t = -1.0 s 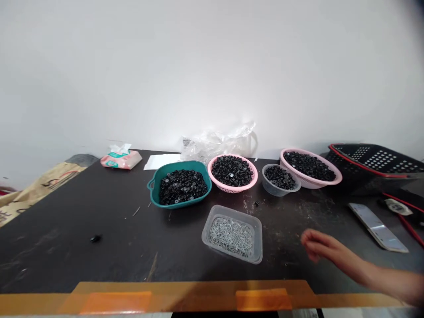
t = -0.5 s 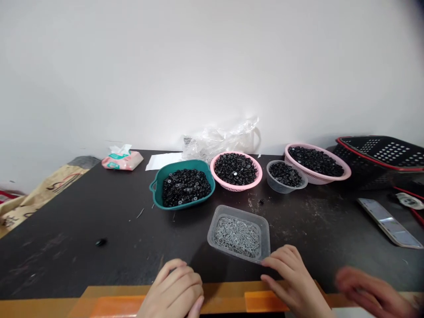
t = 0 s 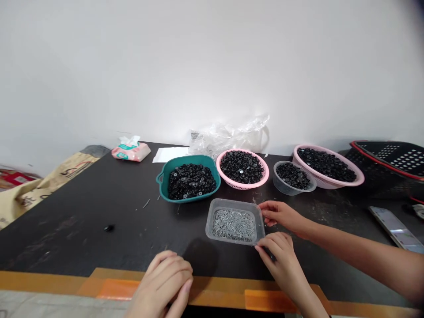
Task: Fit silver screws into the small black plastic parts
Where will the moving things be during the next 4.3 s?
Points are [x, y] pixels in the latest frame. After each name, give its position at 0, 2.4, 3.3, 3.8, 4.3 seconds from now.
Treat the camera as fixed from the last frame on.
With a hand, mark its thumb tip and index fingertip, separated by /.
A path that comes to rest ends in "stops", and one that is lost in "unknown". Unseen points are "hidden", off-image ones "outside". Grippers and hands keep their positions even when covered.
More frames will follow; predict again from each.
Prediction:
small black plastic part: hidden [190, 184] [229, 201] [236, 212] [235, 215]
silver screw: hidden hidden [236, 205] [241, 216] [239, 217]
left hand: [184, 280]/[193, 284] [194, 186]/[191, 184] [231, 205]/[232, 202] [234, 216]/[244, 207] [234, 218]/[238, 212]

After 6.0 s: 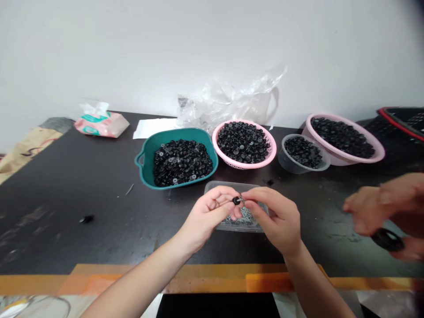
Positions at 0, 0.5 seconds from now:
right hand: [244, 203]/[235, 198] [394, 272]/[362, 261]

